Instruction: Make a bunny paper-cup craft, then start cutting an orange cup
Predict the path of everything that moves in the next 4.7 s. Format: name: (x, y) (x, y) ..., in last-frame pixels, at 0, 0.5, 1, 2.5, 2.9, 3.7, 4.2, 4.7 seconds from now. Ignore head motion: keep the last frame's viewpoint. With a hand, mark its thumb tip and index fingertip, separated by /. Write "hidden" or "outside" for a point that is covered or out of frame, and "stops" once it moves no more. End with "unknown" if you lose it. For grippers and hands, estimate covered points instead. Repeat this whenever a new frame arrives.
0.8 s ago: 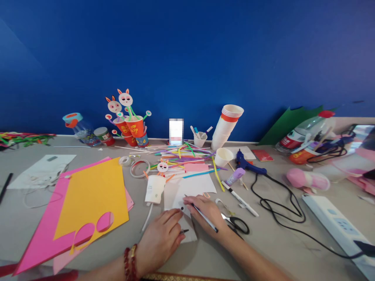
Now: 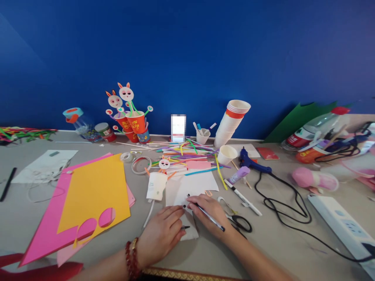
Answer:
black gel pen: (208, 215) (210, 209) (209, 213) (217, 225) (219, 233) (251, 251) (201, 178) (193, 174)
black pen cap: (186, 227) (186, 227) (187, 227) (188, 227) (189, 240) hidden hidden hidden
white marker with black tip: (244, 198) (244, 198) (244, 198) (244, 198) (244, 198) (244, 198) (242, 196) (240, 219)
left hand: (183, 228)/(184, 227) (185, 228)/(184, 226) (184, 229)/(185, 225) (183, 227)/(184, 227) (190, 247)/(191, 243) (219, 260)/(222, 252) (190, 179)/(186, 180) (213, 211)/(207, 204)
right hand: (192, 204)/(186, 201) (195, 205)/(195, 210) (195, 207)/(194, 211) (196, 220)/(200, 228) (202, 224)/(183, 222) (236, 233)/(198, 235) (245, 200)/(244, 197) (240, 221)/(235, 218)

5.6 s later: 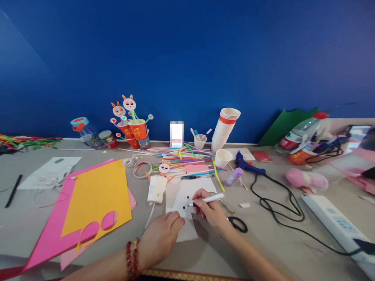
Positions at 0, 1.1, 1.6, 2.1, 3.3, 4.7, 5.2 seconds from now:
white marker with black tip: (208, 200) (203, 206) stops
left hand: (174, 230)/(183, 230) (176, 221)/(186, 214) stops
right hand: (193, 200)/(193, 204) (191, 205)/(194, 211) stops

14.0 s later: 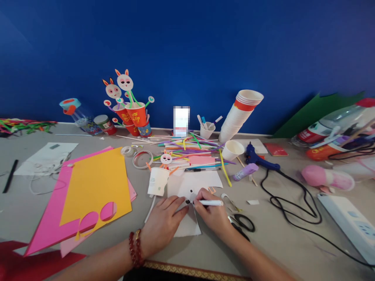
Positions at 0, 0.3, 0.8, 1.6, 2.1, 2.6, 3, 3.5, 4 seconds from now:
white marker with black tip: (209, 203) (210, 202) (212, 201) (216, 190) (212, 190) (215, 188) (214, 190) (212, 195) (208, 203)
white paper with black dots: (189, 197) (189, 197) (190, 197) (193, 197) (194, 197) (195, 196) (195, 197) (194, 197) (194, 186)
left hand: (179, 214)/(189, 207) (178, 214)/(189, 208) (178, 214)/(189, 208) (177, 215)/(189, 209) (184, 200)/(191, 194) (185, 201)/(191, 196) stops
right hand: (196, 200)/(198, 206) (196, 199)/(199, 206) (197, 196)/(199, 204) (202, 187)/(204, 191) (201, 187)/(203, 193) (201, 186)/(204, 192) (200, 187)/(202, 193) (201, 187)/(197, 183) (199, 192)/(195, 189)

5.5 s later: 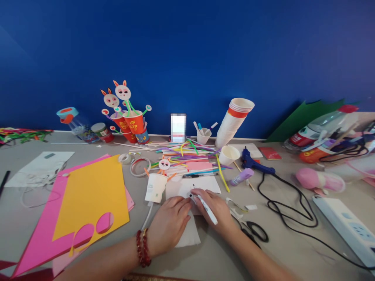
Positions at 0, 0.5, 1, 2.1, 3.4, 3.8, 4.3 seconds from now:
white marker with black tip: (207, 208) (214, 200) (210, 199) stops
right hand: (197, 197)/(192, 192) (200, 195)/(198, 197) (197, 196)/(196, 200) stops

